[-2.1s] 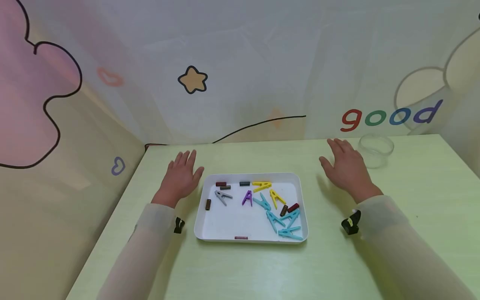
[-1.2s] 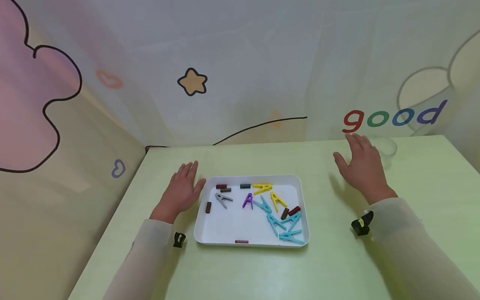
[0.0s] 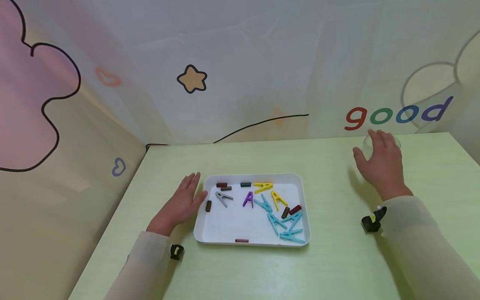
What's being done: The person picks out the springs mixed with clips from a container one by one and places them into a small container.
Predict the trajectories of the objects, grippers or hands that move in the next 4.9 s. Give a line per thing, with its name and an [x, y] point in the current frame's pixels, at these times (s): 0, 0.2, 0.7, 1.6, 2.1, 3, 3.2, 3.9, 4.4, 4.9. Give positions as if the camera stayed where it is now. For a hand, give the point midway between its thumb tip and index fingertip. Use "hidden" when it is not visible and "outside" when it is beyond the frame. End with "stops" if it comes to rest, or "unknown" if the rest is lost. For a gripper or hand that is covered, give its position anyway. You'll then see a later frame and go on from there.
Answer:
white rectangular tray: [252, 209] [252, 209] [252, 209] [252, 209] [252, 209] [252, 205] [251, 204] [252, 201] stops
small clear round container: [382, 150] [382, 150] [382, 150] [377, 151] [377, 151] [370, 160] [369, 161] [367, 164] [360, 167] [350, 177]
right hand: [359, 139] [364, 138] [370, 138] [370, 140] [371, 140] [365, 146] [364, 147] [360, 155] [353, 158] [343, 167]

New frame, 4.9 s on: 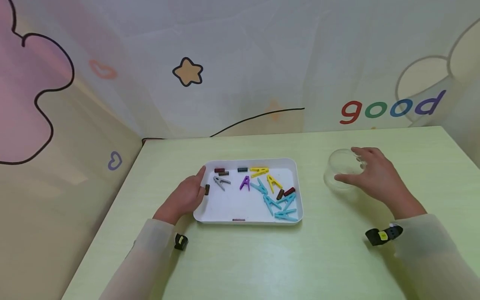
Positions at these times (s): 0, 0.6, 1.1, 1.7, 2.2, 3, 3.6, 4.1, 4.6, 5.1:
small clear round container: [344, 170] [335, 177] [325, 184] [320, 184] [320, 183] [320, 182] [320, 181] hidden hidden hidden
brown spring: [207, 190] [207, 190] [207, 190] [207, 190] [207, 190] [207, 190] [207, 190] [207, 190] [207, 190] [219, 181]
left hand: [209, 174] [211, 171] [210, 171] [210, 173] [210, 172] [211, 171] [211, 172] [213, 176] [215, 179] [218, 182]
right hand: [338, 161] [328, 170] [319, 177] stops

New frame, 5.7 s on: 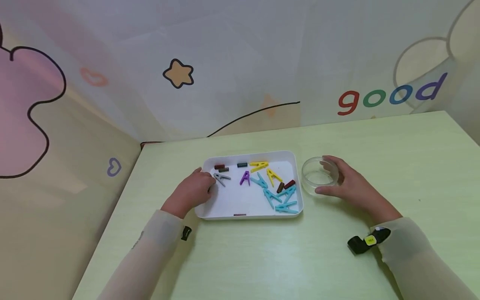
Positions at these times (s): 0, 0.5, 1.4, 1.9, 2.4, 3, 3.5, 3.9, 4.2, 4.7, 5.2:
brown spring: [209, 189] [210, 189] [211, 189] [215, 187] [221, 186] [229, 185] [235, 185] [242, 184] [246, 183] [254, 183] [260, 182]
left hand: [216, 186] [216, 187] [222, 185] [224, 184] [231, 184] [239, 184] [245, 184] [250, 183] [255, 182] [261, 182] [266, 180]

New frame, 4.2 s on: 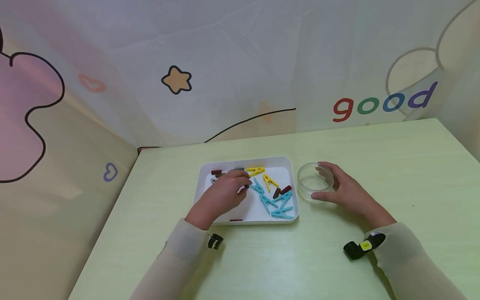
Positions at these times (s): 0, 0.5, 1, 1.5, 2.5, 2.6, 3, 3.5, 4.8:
brown spring: [243, 187] [250, 188] [256, 187] [264, 188] [277, 187] [279, 188] [286, 188] [294, 188] [301, 184]
left hand: [251, 187] [257, 186] [262, 185] [270, 185] [282, 187] [284, 187] [290, 187] [297, 186] [303, 182]

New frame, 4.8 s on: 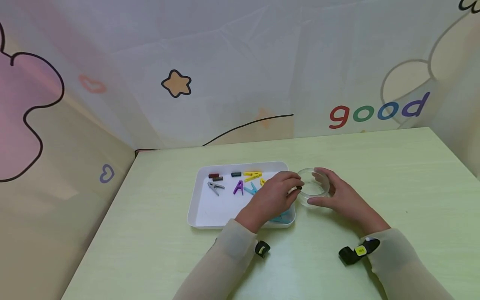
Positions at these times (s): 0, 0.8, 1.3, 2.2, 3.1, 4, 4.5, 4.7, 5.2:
brown spring: [298, 188] [298, 187] [299, 189] [298, 202] stops
left hand: [299, 187] [299, 186] [300, 187] [300, 189] [295, 185] [289, 183] [285, 183] [284, 184] [280, 187]

